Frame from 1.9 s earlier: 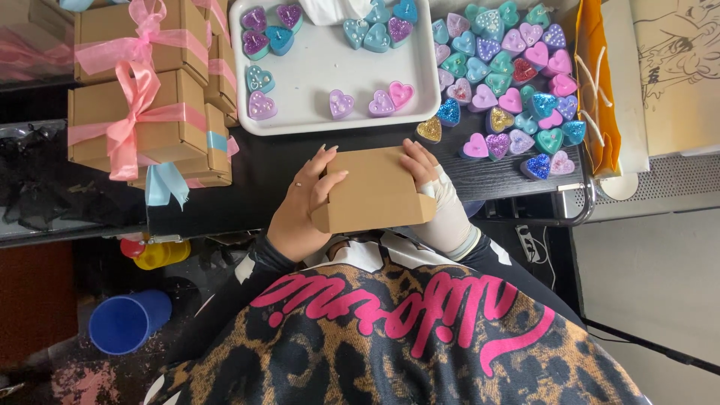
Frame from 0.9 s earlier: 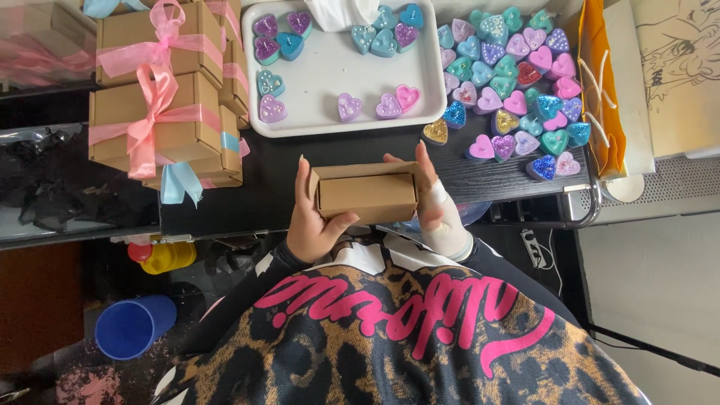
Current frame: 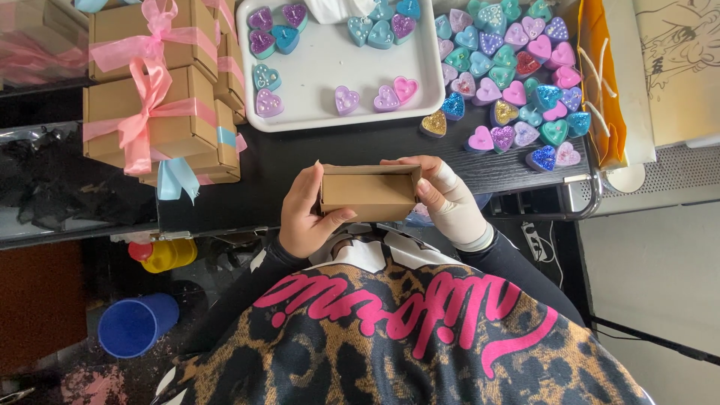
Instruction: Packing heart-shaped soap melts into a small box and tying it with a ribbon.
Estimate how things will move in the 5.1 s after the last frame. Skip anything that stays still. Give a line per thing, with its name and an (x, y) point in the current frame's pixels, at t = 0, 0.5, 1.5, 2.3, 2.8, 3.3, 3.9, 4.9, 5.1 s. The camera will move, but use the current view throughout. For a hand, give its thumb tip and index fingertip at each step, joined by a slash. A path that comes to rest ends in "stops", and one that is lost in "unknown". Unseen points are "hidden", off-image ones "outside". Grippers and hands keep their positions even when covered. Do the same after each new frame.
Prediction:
small brown cardboard box: (368, 192) (359, 197) (388, 201) (389, 181) (389, 179) (391, 179) (405, 166) stops
left hand: (356, 213)/(319, 161) (346, 206)/(324, 173) (370, 232)/(358, 225) (366, 219)/(362, 167) (363, 215)/(365, 163) (365, 215)/(364, 168) (359, 195)/(343, 154) (439, 222)/(432, 218) (415, 235)/(410, 240)
right hand: (420, 184)/(404, 164) (396, 225)/(390, 177) (410, 234)/(400, 164) (505, 193)/(506, 187) (466, 213)/(468, 204) (467, 195)/(472, 191) (492, 219)/(485, 208) (460, 216)/(470, 210) (486, 213)/(486, 189)

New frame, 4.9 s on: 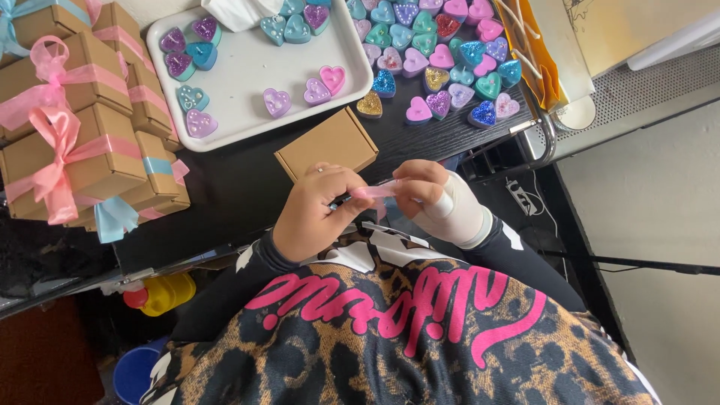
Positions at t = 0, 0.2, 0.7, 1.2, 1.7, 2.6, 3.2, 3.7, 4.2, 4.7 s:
small brown cardboard box: (327, 146) (327, 146) (327, 146) (327, 146) (327, 146) (327, 146) (327, 146) (301, 161) (286, 166) (296, 220)
sheer pink ribbon: (379, 191) (375, 196) (366, 192) (378, 204) (330, 224) (313, 214) (321, 208) (316, 218) (294, 238) (268, 261)
left hand: (369, 200)/(362, 199) (330, 220)/(333, 226) (191, 241)/(215, 246) (92, 221)/(104, 230) (194, 209)/(212, 227) (272, 230)/(273, 226) (295, 227)/(293, 236) (275, 231)/(288, 215) (297, 185)/(314, 190) (251, 204)/(297, 184)
right hand: (399, 190)/(399, 183) (426, 182)/(416, 158) (522, 142)/(519, 145) (681, 127)/(669, 137) (471, 222)/(449, 170) (356, 197)/(362, 206) (332, 182)/(334, 173) (329, 194)/(280, 126) (295, 211)/(283, 110) (329, 173)/(274, 157)

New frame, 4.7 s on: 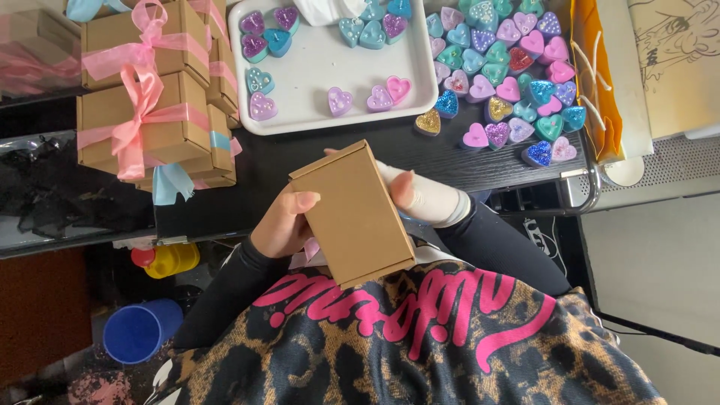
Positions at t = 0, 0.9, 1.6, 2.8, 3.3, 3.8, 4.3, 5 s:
small brown cardboard box: (352, 214) (346, 177) (355, 174) (377, 185) (356, 178) stops
sheer pink ribbon: (312, 247) (390, 174) hidden (412, 155) (416, 152) (413, 158) (415, 158) (416, 188)
left hand: (310, 189)/(350, 178) (328, 155)/(321, 161) (357, 177)/(343, 155) (405, 220)/(386, 127) (394, 214)/(376, 127) (397, 211)/(383, 131) (397, 210)/(388, 135) (402, 212)/(389, 140)
right hand: (404, 175)/(338, 148) (368, 198)/(373, 139) (353, 208)/(364, 130) (391, 168)/(377, 152) (403, 160)/(397, 144) (413, 163)/(407, 154) (440, 152)/(433, 152) (458, 200)/(473, 177)

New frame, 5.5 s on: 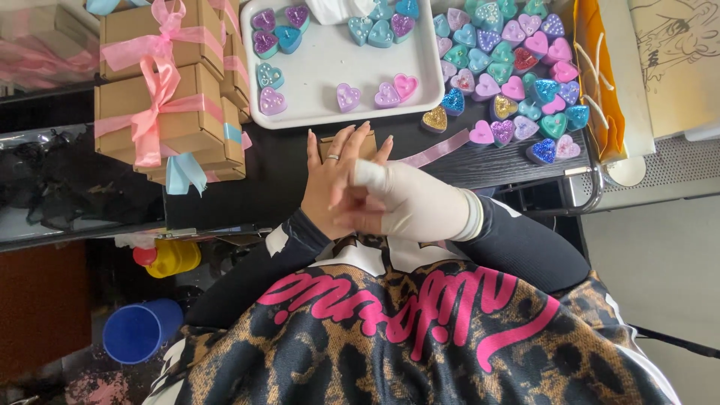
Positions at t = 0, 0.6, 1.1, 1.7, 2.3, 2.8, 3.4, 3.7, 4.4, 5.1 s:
small brown cardboard box: (349, 155) (350, 158) (354, 176) (383, 163) (398, 162) (396, 163) (420, 163) (420, 172) (404, 180) (398, 159)
sheer pink ribbon: (433, 152) (373, 192) (352, 188) (386, 173) (396, 168) (395, 172) (434, 169) (437, 172) (418, 181) (408, 164)
left hand: (391, 200)/(391, 139) (369, 165)/(339, 117) (337, 154)/(323, 113) (366, 178)/(366, 146) (359, 165)/(362, 131) (354, 159)/(351, 151) (347, 181)/(358, 175) (362, 219)/(373, 208) (308, 185)/(380, 185) (341, 162)/(377, 153)
right hand: (348, 214)/(345, 193) (373, 170)/(365, 136) (367, 200)/(361, 159) (409, 166)/(416, 127) (434, 170)/(439, 178) (427, 184)/(432, 194) (474, 166)/(479, 175) (483, 180)/(490, 195) (465, 183)/(479, 193) (483, 174)/(425, 159)

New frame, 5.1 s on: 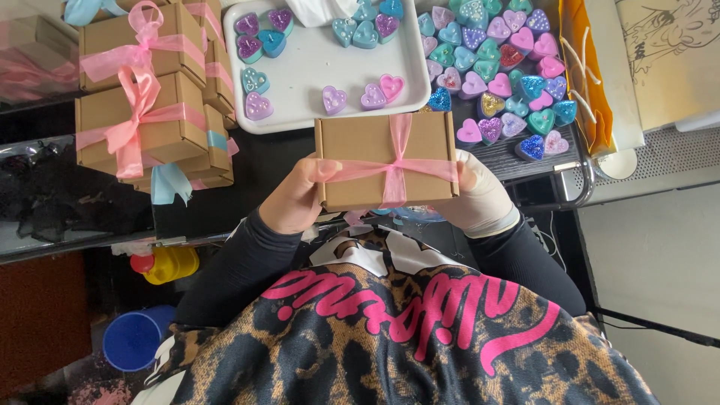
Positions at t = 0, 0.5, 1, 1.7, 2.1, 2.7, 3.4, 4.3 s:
small brown cardboard box: (386, 161) (388, 181) (360, 171) (365, 175) (370, 174) (373, 174) (366, 150) (360, 180)
sheer pink ribbon: (396, 165) (397, 187) (373, 173) (377, 178) (375, 176) (402, 176) (402, 183) (358, 185)
left hand: (329, 165)/(365, 155) (333, 165)/(368, 172) (314, 177)/(336, 179) (336, 176)/(338, 204) (341, 168)/(325, 167) (404, 197)/(387, 186) (399, 188)/(396, 178) (314, 137)/(334, 141)
right hand: (469, 174)/(413, 160) (442, 190)/(412, 160) (421, 168)/(444, 180) (428, 182)/(459, 186) (421, 185)/(453, 181) (423, 170)/(431, 182) (406, 177)/(425, 197) (415, 226)/(425, 220)

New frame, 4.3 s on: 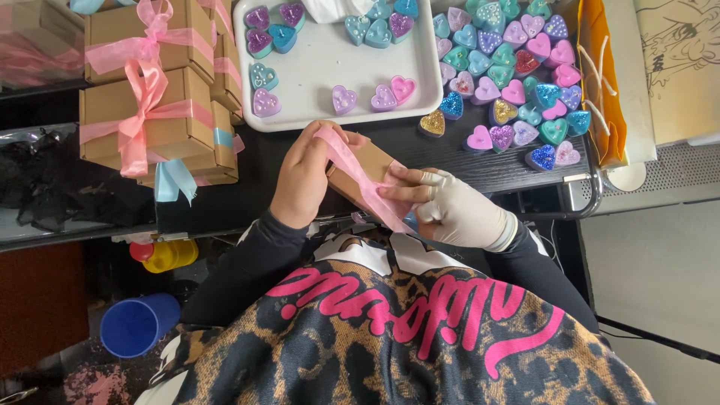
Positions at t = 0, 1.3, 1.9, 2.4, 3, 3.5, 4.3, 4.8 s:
small brown cardboard box: (367, 180) (375, 187) (378, 178) (383, 177) (383, 182) (385, 178) (390, 199) (392, 176)
sheer pink ribbon: (364, 185) (374, 195) (380, 189) (384, 185) (386, 184) (391, 177) (408, 173) (395, 159)
left hand: (322, 135)/(343, 140) (372, 201)/(354, 184) (369, 174)/(355, 168) (377, 164)/(371, 146) (374, 174)/(377, 161) (393, 207)/(397, 154) (392, 186)/(407, 159) (391, 171)/(403, 132)
right hand: (420, 228)/(430, 223) (428, 227)/(432, 224) (434, 226)/(455, 220) (434, 217)/(447, 217) (448, 165)/(445, 182) (446, 146)/(443, 161) (414, 180)/(442, 151) (393, 203)/(392, 193)

